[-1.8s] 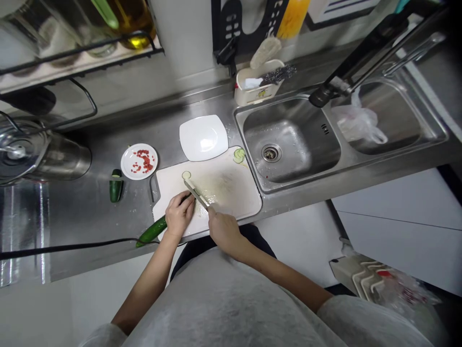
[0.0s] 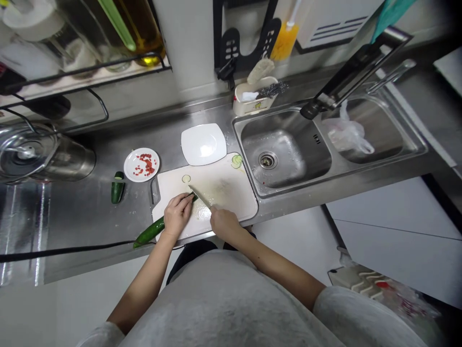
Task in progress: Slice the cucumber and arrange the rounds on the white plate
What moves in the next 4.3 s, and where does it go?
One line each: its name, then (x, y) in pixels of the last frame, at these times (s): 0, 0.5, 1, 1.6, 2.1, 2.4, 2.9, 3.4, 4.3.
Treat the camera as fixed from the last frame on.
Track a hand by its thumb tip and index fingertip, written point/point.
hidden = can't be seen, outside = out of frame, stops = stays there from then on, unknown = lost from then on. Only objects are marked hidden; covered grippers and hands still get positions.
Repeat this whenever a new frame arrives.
kitchen knife: (205, 200) (218, 204) (222, 209) (229, 206) (230, 205) (236, 206) (241, 205) (238, 204) (212, 196)
thin cucumber slice: hidden (203, 191) (201, 194) (175, 185) (215, 174) (236, 161) stops
left hand: (191, 201)/(194, 196) (191, 195)/(187, 186) (197, 193)/(194, 184) (175, 185)/(168, 177) (213, 172)/(212, 163) (234, 164)/(235, 156) (236, 161)/(240, 154) (233, 162)/(239, 155) (188, 203)/(191, 193)
right hand: (215, 216)/(213, 214) (227, 218)/(225, 201) (231, 222)/(227, 207) (240, 221)/(237, 208) (240, 220)/(237, 207) (243, 221)/(241, 207) (246, 217)/(245, 206) (241, 214)/(240, 203) (220, 209)/(220, 205)

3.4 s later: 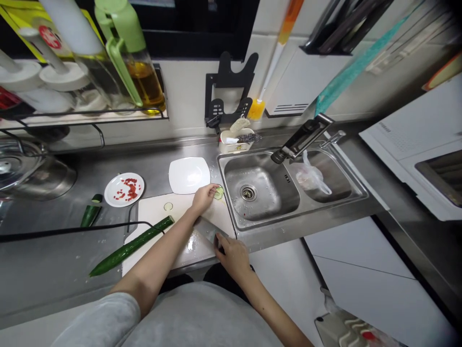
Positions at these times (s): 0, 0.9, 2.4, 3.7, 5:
kitchen knife: (214, 235) (190, 226) (180, 233) (181, 231) (199, 234)
left hand: (213, 193)/(219, 187) (165, 232)/(169, 221) (167, 235)/(171, 225) (167, 235)/(172, 224) (182, 223)/(180, 212)
right hand: (217, 246)/(217, 234) (196, 240)/(197, 235) (191, 252)/(187, 248) (190, 251)/(187, 248) (206, 249)/(204, 233)

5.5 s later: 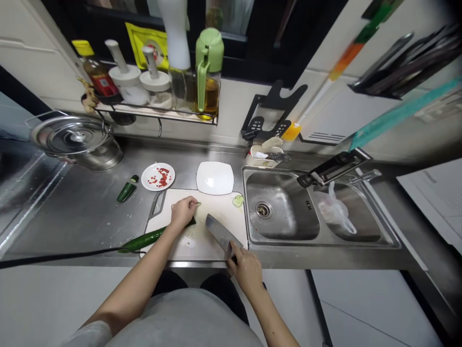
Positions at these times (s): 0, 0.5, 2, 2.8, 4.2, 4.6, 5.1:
kitchen knife: (226, 238) (224, 238) (202, 228) (198, 227) (199, 227) (200, 228) (205, 226)
left hand: (197, 204)/(199, 204) (190, 200)/(189, 197) (187, 223)/(193, 218) (187, 224)/(191, 221) (188, 224)/(192, 220) (188, 224)/(193, 219) (187, 219)/(189, 214)
right hand: (232, 256)/(231, 241) (230, 254)/(229, 240) (203, 245)/(203, 242) (205, 248)/(202, 244) (205, 247)/(202, 245) (205, 247)/(201, 245) (210, 244)/(211, 239)

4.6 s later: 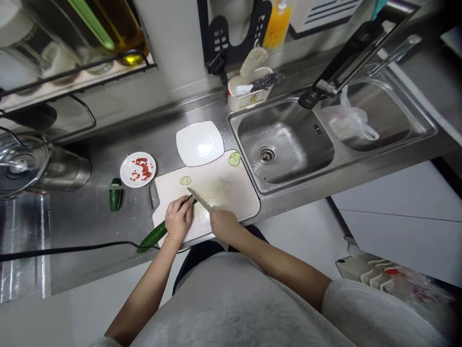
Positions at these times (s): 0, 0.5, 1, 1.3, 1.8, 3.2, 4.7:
kitchen knife: (204, 203) (208, 201) (223, 206) (227, 209) (229, 203) (205, 203) (201, 203)
thin cucumber slice: hidden hidden (206, 197) (207, 201) (191, 181) stops
left hand: (190, 205)/(194, 198) (186, 202)/(187, 195) (203, 195)/(201, 189) (205, 196)/(206, 196) (188, 179)/(191, 180) (191, 204)/(193, 198) (192, 205)/(194, 201)
right hand: (215, 220)/(212, 218) (218, 216)/(219, 210) (232, 219)/(229, 205) (234, 221)/(230, 206) (241, 216)/(237, 204) (214, 216)/(216, 215) (214, 222)/(210, 219)

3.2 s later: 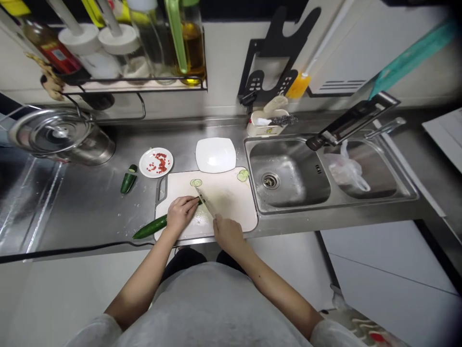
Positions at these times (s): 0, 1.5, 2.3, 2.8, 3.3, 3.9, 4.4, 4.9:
kitchen knife: (210, 206) (206, 206) (207, 205) (209, 205) (208, 204) (207, 205) (221, 208) (233, 211)
left hand: (197, 204)/(200, 199) (197, 205)/(199, 203) (197, 205)/(200, 202) (197, 205)/(200, 201) (197, 205)/(201, 200) (197, 205)/(201, 201) (188, 196)/(190, 189) (216, 202)/(215, 199)
right hand: (216, 220)/(216, 221) (214, 226)/(211, 223) (215, 225)/(211, 222) (216, 224)/(213, 222) (215, 224)/(211, 221) (214, 223)/(211, 220) (234, 217)/(229, 208) (244, 216)/(239, 203)

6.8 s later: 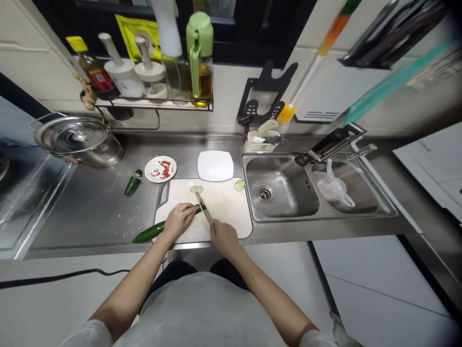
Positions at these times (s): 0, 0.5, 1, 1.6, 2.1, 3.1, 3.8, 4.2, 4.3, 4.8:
kitchen knife: (207, 214) (206, 213) (207, 214) (207, 215) (205, 216) (225, 211) (230, 216) (230, 216) (230, 214) (225, 209)
thin cucumber slice: hidden hidden hidden hidden hidden (207, 203) (204, 192) stops
left hand: (194, 212)/(199, 208) (195, 212)/(200, 207) (195, 211)/(200, 207) (195, 211)/(200, 206) (195, 210)/(199, 206) (206, 200)/(206, 196) (204, 191)/(204, 192) (200, 187)/(201, 187) (200, 186)/(200, 187) (185, 201)/(187, 199)
right hand: (213, 224)/(213, 227) (211, 226)/(211, 228) (212, 228)/(211, 229) (212, 229)/(211, 230) (211, 230)/(209, 229) (235, 216)/(231, 205) (241, 226)/(239, 214) (240, 226)/(239, 215) (240, 225)/(239, 215) (228, 218)/(228, 222)

